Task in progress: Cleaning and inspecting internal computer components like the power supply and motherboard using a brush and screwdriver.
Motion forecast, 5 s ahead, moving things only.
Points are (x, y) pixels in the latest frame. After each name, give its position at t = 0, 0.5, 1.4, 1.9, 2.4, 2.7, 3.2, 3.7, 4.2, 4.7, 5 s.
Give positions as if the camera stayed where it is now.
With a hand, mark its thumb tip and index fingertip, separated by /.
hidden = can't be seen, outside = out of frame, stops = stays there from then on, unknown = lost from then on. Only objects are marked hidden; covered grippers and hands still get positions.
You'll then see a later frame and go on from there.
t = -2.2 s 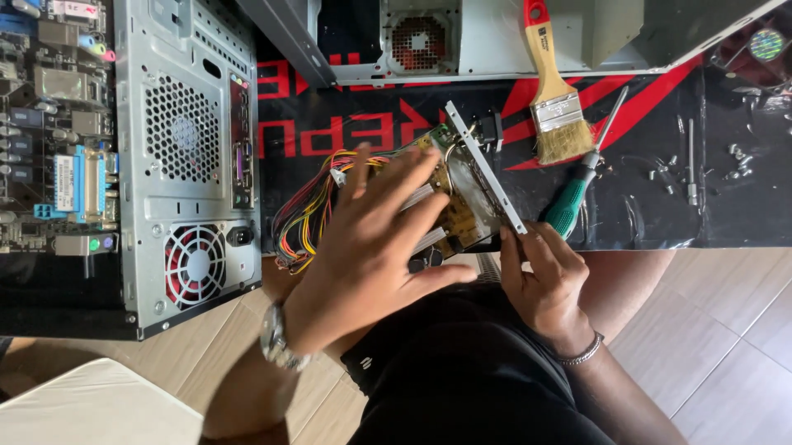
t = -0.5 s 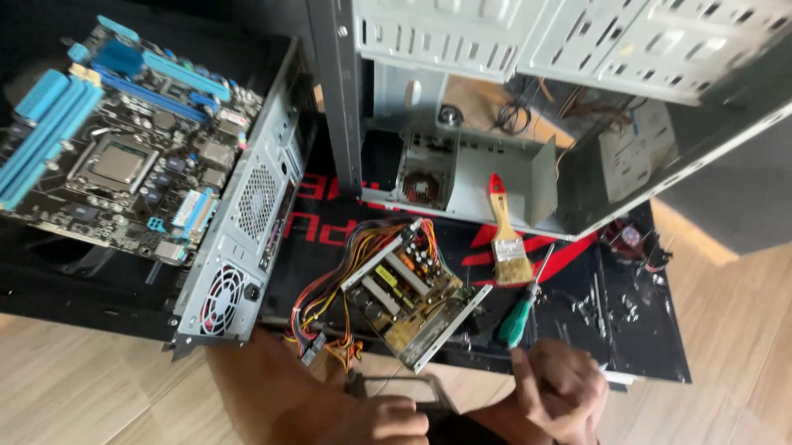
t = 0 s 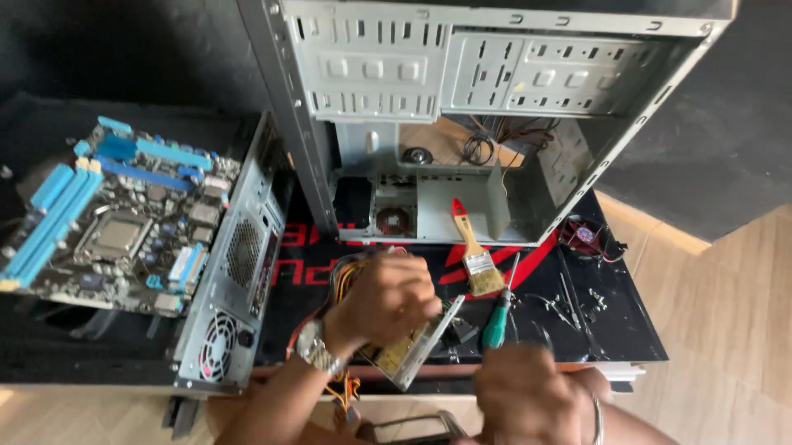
green-handled screwdriver: (502, 309) (502, 309) (502, 309) (502, 309) (502, 309) (502, 309) (504, 311) (507, 309) (534, 332) (517, 400) (513, 412)
left hand: (433, 304)/(410, 318) (445, 285)/(419, 304) (529, 347)/(561, 306) (535, 339)/(566, 270) (478, 349)/(475, 271) (468, 390)/(466, 349) (452, 399)/(452, 362) (422, 384)/(422, 353) (464, 391)/(457, 365) (514, 357)/(510, 336) (513, 381)/(507, 383)
right hand: (483, 384)/(518, 407) (500, 393)/(500, 372) (490, 265)/(457, 228) (553, 261)/(535, 210) (495, 294)/(492, 261) (485, 319)/(499, 295) (473, 327)/(493, 310) (482, 324)/(495, 309) (537, 363)/(540, 336) (539, 433)/(523, 393) (523, 421)/(508, 394)

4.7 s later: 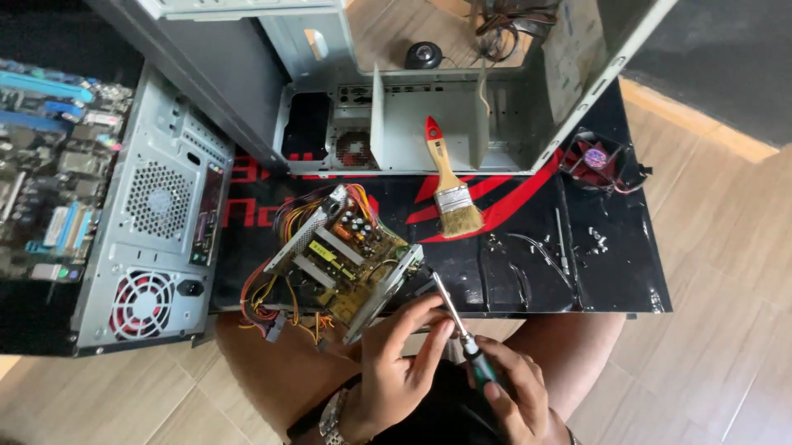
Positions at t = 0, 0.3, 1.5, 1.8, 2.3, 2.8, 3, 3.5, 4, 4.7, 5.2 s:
open power supply unit with wires: (346, 262) (346, 262) (346, 262) (346, 262) (339, 259) (336, 249) (330, 245) stops
wooden paintbrush with red tip: (449, 180) (449, 180) (449, 180) (439, 178) (387, 289) (287, 321) (295, 298) (299, 260) (306, 263) (319, 264) (322, 271)
green-handled screwdriver: (471, 351) (452, 367) (475, 274) stops
left hand: (446, 325)/(447, 299) (433, 359)/(430, 358) (289, 296)/(263, 274) (328, 315)/(288, 275) (323, 321)/(288, 263) (308, 295)/(292, 266) (325, 305)/(293, 253) (329, 289)/(281, 244) (324, 282)/(285, 250) stops
right hand: (490, 385)/(481, 342) (466, 380)/(454, 351) (444, 211)/(452, 195) (434, 208)/(447, 177) (374, 306)/(378, 263) (266, 312)/(267, 308) (283, 300)/(275, 280) (279, 270)/(286, 258) (293, 263)/(301, 260) (312, 262)/(316, 254) (311, 265)/(316, 251)

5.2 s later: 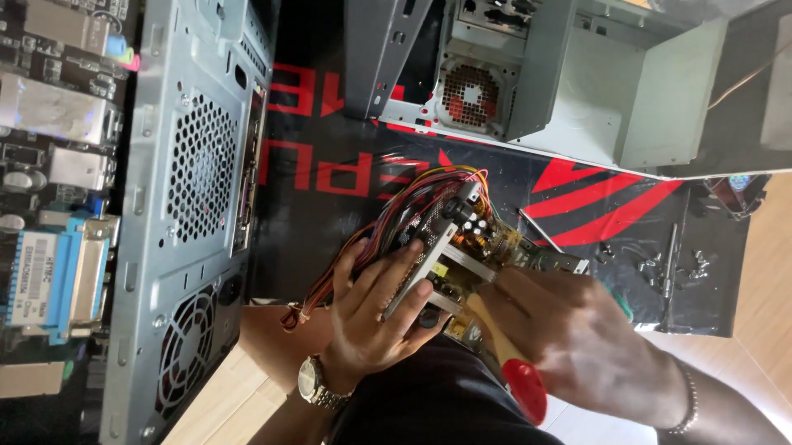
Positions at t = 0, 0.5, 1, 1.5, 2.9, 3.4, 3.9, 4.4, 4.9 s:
open power supply unit with wires: (460, 262) (462, 259) (474, 284) (473, 281) (475, 285) (474, 282) (471, 282) (467, 278) (465, 276)
wooden paintbrush with red tip: (493, 328) (488, 321) (535, 277) (525, 263) (532, 243) (532, 247) (553, 274) (574, 305) (536, 377)
right hand: (466, 310)/(470, 288) (493, 298)/(477, 297) (506, 282)/(499, 263) (487, 271)/(482, 261) (504, 250)/(505, 247) (506, 253)/(506, 243) (547, 263)/(503, 262) (558, 297)/(515, 289) (497, 367)/(492, 364)

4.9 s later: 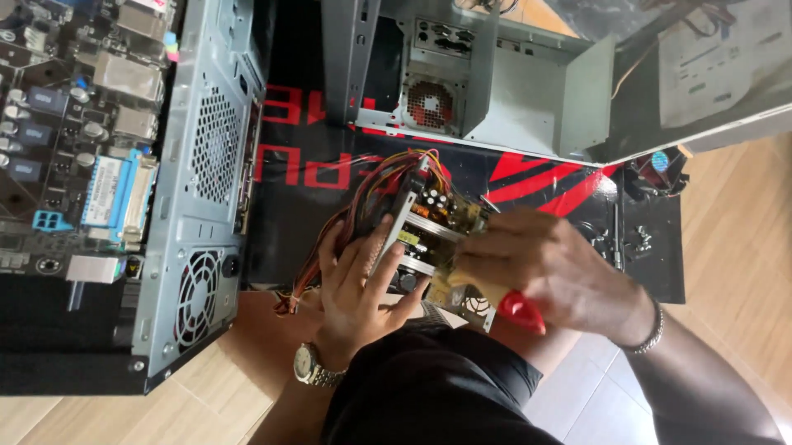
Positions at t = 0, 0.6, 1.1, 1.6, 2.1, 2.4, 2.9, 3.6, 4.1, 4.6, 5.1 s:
open power supply unit with wires: (436, 241) (439, 236) (444, 240) (434, 237) (429, 240) (430, 237) (439, 239) (451, 240) stops
wooden paintbrush with red tip: (489, 287) (481, 317) (499, 262) (462, 255) (454, 265) (452, 261) (477, 273) (471, 346) (453, 361) (451, 361) (463, 343)
left hand: (427, 274)/(400, 245) (421, 275)/(403, 246) (420, 276)/(394, 255) (418, 274)/(364, 249) (416, 275)/(367, 246) (417, 275)/(368, 245) (421, 280)/(390, 261) (428, 260)/(439, 222) (421, 274)/(426, 233) (418, 250)/(433, 223) (420, 253)/(441, 221)
right hand: (460, 288)/(459, 295) (467, 307)/(446, 315) (466, 275)/(466, 248) (441, 254)/(458, 261) (444, 239)/(458, 261) (442, 244)/(460, 262) (474, 257)/(469, 257) (482, 343)/(437, 324) (448, 349)/(411, 329) (434, 340)/(414, 331) (450, 320)/(434, 317)

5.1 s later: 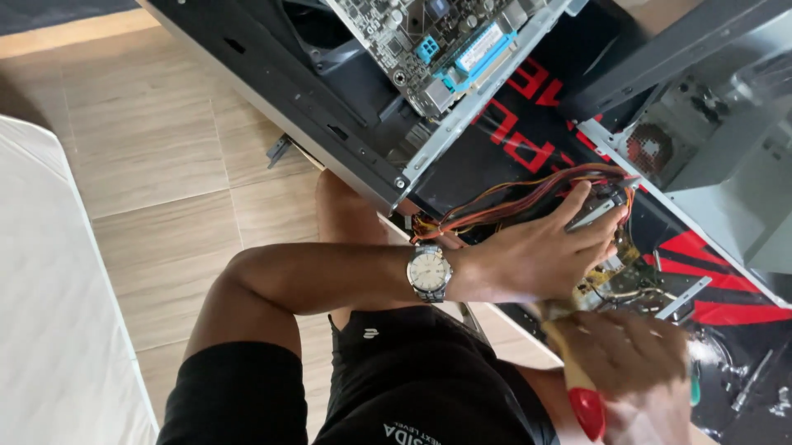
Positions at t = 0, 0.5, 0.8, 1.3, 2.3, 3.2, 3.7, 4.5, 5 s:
open power supply unit with wires: (615, 269) (625, 267) (624, 267) (625, 266) (626, 267) (622, 266) (630, 265) (639, 264) (644, 267)
wooden paintbrush with red tip: (569, 358) (608, 356) (661, 362) (621, 334) (620, 359) (619, 336) (658, 395) (550, 335) (532, 362)
left hand: (573, 262)/(613, 246) (572, 254)/(619, 244) (572, 255)/(619, 243) (569, 260)/(613, 244) (574, 269)/(619, 247) (556, 267)/(603, 254) (535, 272)/(601, 232) (549, 263)/(609, 234) (564, 271)/(605, 236)
right hand: (565, 333)/(555, 321) (563, 345)/(570, 313) (631, 342)/(646, 325) (601, 333)/(619, 320) (583, 341)/(602, 321) (596, 338)/(610, 325) (634, 395)/(661, 383) (537, 320)/(555, 343) (531, 358)/(536, 332)

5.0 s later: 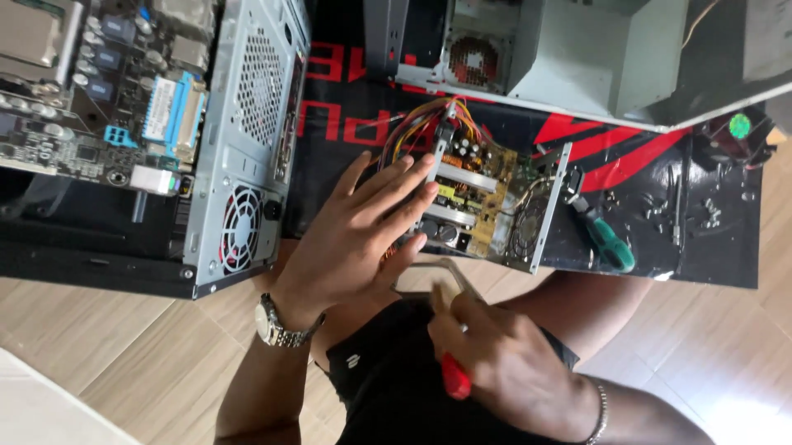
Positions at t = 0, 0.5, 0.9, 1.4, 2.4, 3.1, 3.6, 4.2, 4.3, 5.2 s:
wooden paintbrush with red tip: (448, 334) (499, 304) (542, 271) (482, 249) (497, 247) (502, 249) (511, 281) (482, 309) (493, 312) (509, 248)
left hand: (427, 239)/(440, 187) (456, 240)/(467, 210) (456, 240)/(459, 209) (449, 229)/(449, 212) (451, 239)/(454, 213) (454, 238)/(454, 211) (457, 235)/(458, 202) (455, 236)/(459, 202) stops
right hand: (447, 330)/(438, 305) (479, 292)/(494, 277) (506, 274)/(530, 262) (468, 224)/(505, 249) (491, 220)/(512, 252) (481, 240)/(514, 262) (477, 273)/(504, 285) (487, 302)/(480, 301) (497, 304)/(483, 298) (494, 245)/(526, 274)

